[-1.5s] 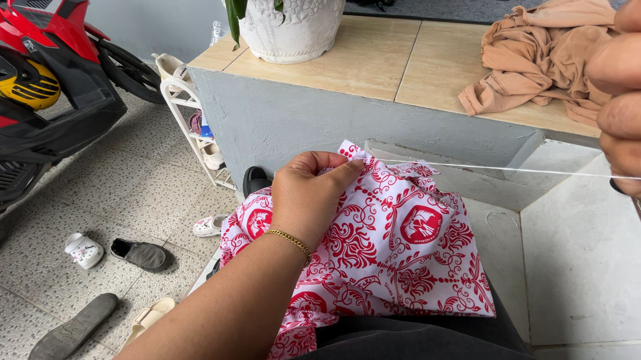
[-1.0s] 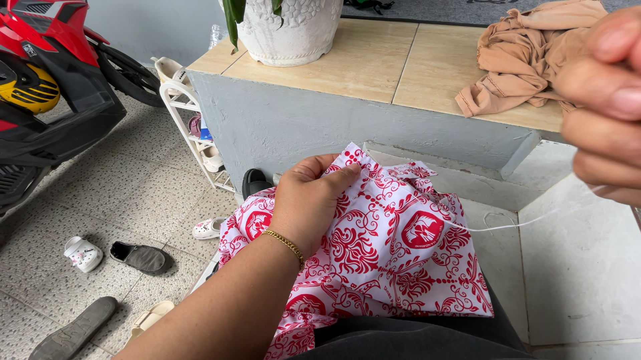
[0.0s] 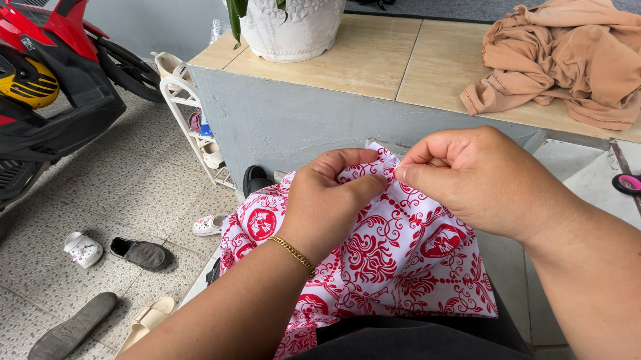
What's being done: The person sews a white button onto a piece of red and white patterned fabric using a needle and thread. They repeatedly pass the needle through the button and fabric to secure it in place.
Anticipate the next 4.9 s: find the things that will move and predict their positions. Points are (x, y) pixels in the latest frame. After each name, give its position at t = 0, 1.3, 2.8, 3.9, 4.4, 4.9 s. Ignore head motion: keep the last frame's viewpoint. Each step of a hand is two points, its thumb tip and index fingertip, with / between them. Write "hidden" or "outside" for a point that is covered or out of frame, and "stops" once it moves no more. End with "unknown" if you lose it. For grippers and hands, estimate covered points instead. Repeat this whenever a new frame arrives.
red and white patterned fabric: (376, 250) (376, 258) (374, 261) (360, 233) (350, 232) (348, 231)
needle with white thread: (394, 173) (411, 200) (406, 160) (442, 161) (453, 200) (473, 215)
left hand: (381, 181)/(376, 162) (365, 198)/(375, 193) (377, 197)/(388, 194) (303, 137)/(300, 134) (285, 133)/(280, 130) (281, 134)/(275, 129)
right hand: (400, 171)/(400, 181) (433, 198)/(421, 197) (414, 158)/(416, 159) (460, 145)/(444, 163) (463, 194)/(463, 214) (476, 214)/(486, 227)

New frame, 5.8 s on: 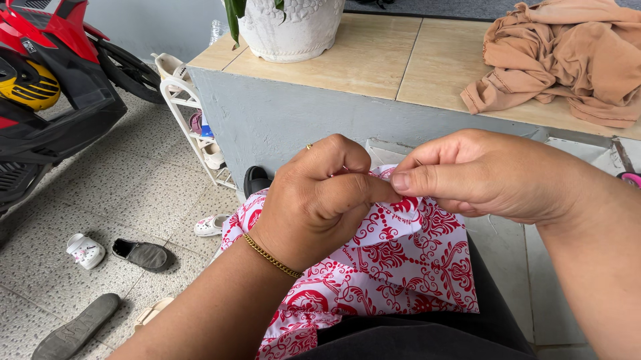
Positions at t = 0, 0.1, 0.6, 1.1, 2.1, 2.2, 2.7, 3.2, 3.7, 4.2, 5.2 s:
red and white patterned fabric: (371, 260) (369, 260) (369, 262) (369, 260) (353, 230) (351, 230) (344, 227) (343, 228) (357, 243) (370, 251) (363, 231)
needle with white thread: (399, 175) (407, 171) (404, 148) (409, 136) (455, 203) (454, 217) (490, 217) (494, 216) (496, 223) (469, 217) (496, 170)
left hand: (378, 193)/(392, 197) (378, 195)/(392, 200) (365, 192)/(386, 193) (378, 181)/(381, 175) (293, 133)/(290, 129) (290, 131)/(286, 127) (272, 124)/(269, 122) (273, 124)/(269, 120) (314, 151)/(331, 148) (345, 166)/(369, 167) (310, 134)/(309, 128)
right hand: (405, 176)/(398, 190) (405, 177)/(393, 192) (419, 152)/(405, 163) (425, 129)/(408, 140) (465, 196)/(461, 234) (458, 212)/(463, 251) (487, 216)/(503, 248) (494, 214)/(511, 248) (512, 211)/(496, 218) (490, 211)/(467, 214) (515, 163)/(496, 163)

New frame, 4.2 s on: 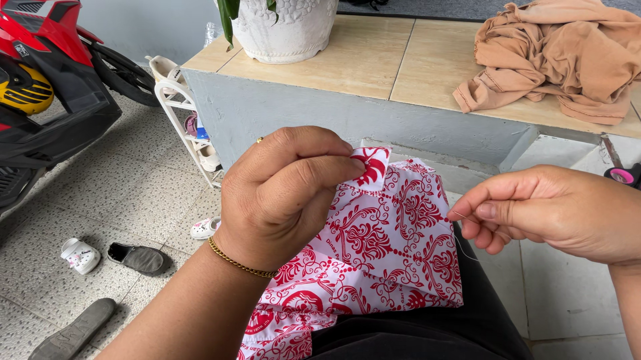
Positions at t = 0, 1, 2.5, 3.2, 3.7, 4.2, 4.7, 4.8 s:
red and white patterned fabric: (361, 250) (357, 232) (350, 237) (351, 240) (348, 245) stops
needle with white thread: (463, 217) (488, 170) (474, 232) (405, 159) (349, 155) stops
left hand: (335, 167)/(357, 168) (304, 136)/(302, 130) (287, 147)/(286, 143) (327, 153)/(332, 148) (326, 156)/(337, 150) (329, 161)/(335, 149) (330, 161)/(331, 151) (329, 160)/(330, 150)
right hand: (483, 210)/(461, 214) (506, 163)/(487, 163) (489, 235)/(481, 234) (428, 155)/(408, 149) (360, 165)/(358, 162) (361, 163)/(358, 160) (365, 167)/(364, 165) (364, 166)/(363, 163)

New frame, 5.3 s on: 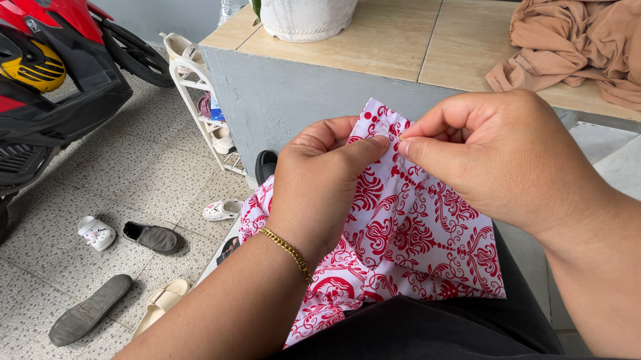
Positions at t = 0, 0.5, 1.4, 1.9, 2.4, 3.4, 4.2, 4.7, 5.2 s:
needle with white thread: (397, 138) (396, 138) (398, 135) (399, 145) (398, 116) (431, 103) (464, 134) (508, 101) (527, 119)
small white button: (383, 132) (385, 135) hidden hidden hidden hidden (414, 158) (411, 152) (409, 149)
left hand: (379, 139)/(374, 127) (382, 140)/(376, 132) (390, 143)/(391, 138) (369, 133)/(375, 131) (387, 139)/(397, 136) (399, 153)/(412, 152) (398, 153)/(408, 154) (394, 149)/(405, 151) (392, 146)/(404, 147)
right hand: (409, 146)/(407, 146) (408, 147)/(407, 148) (409, 142)/(410, 140) (419, 153)/(425, 109) (399, 156)/(416, 113) (436, 102)/(432, 110) (479, 101)/(474, 108) (553, 81)/(535, 84) (564, 121)/(548, 121)

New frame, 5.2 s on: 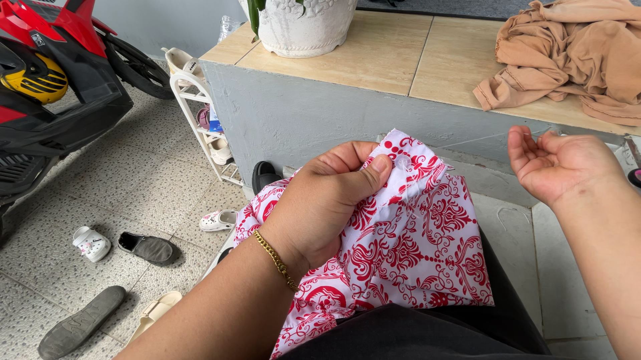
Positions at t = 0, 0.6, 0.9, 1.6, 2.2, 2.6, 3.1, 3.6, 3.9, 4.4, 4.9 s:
needle with white thread: (516, 133) (526, 158) (529, 160) (532, 186) (518, 135) (513, 81) (432, 175) (418, 147) (422, 138) (420, 128) (437, 125)
left hand: (385, 159)/(397, 160) (382, 158)/(397, 158) (382, 158)/(399, 156) (385, 159)/(399, 154) (387, 159)/(392, 152) (399, 188)/(401, 180) (377, 172)/(380, 167) (385, 182)/(385, 174) (383, 184)/(387, 177) (386, 187)/(392, 179) (388, 181)/(388, 172)
right hand: (551, 135)/(536, 135) (549, 157)/(537, 155) (553, 164)/(544, 163) (557, 186)/(548, 182) (531, 123)/(527, 123) (541, 59)/(528, 62) (444, 192)/(426, 196) (453, 135)/(439, 146) (452, 122)/(443, 134) (440, 103)/(439, 114) (442, 107)/(418, 107)

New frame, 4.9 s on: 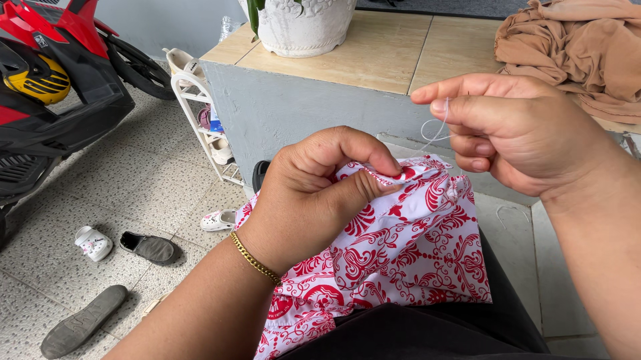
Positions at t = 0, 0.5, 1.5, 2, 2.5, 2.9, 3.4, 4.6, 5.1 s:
red and white patterned fabric: (381, 252) (381, 252) (379, 239) (377, 235) (383, 238) (390, 244) (389, 248) (394, 249) (398, 253)
needle with white thread: (439, 125) (451, 108) (438, 146) (508, 178) (482, 141) (428, 140) (427, 143) (434, 145) (421, 163)
small white button: hidden hidden hidden (364, 136) (390, 149) (415, 156) (416, 155) hidden hidden
left hand: (390, 181)/(390, 172) (392, 188)/(392, 177) (384, 156)/(387, 140) (363, 144)/(369, 138) (387, 155)/(389, 149) (412, 168)/(409, 108) (414, 169)/(421, 149) (409, 167)/(404, 160) (381, 167)/(407, 169)
right hand: (444, 106)/(420, 106) (477, 59)/(470, 76) (442, 142)/(428, 148) (524, 177)/(505, 181) (492, 132)/(472, 127) (443, 144)/(419, 139) (459, 149)/(429, 143) (465, 128)/(447, 138) (461, 170)/(438, 158)

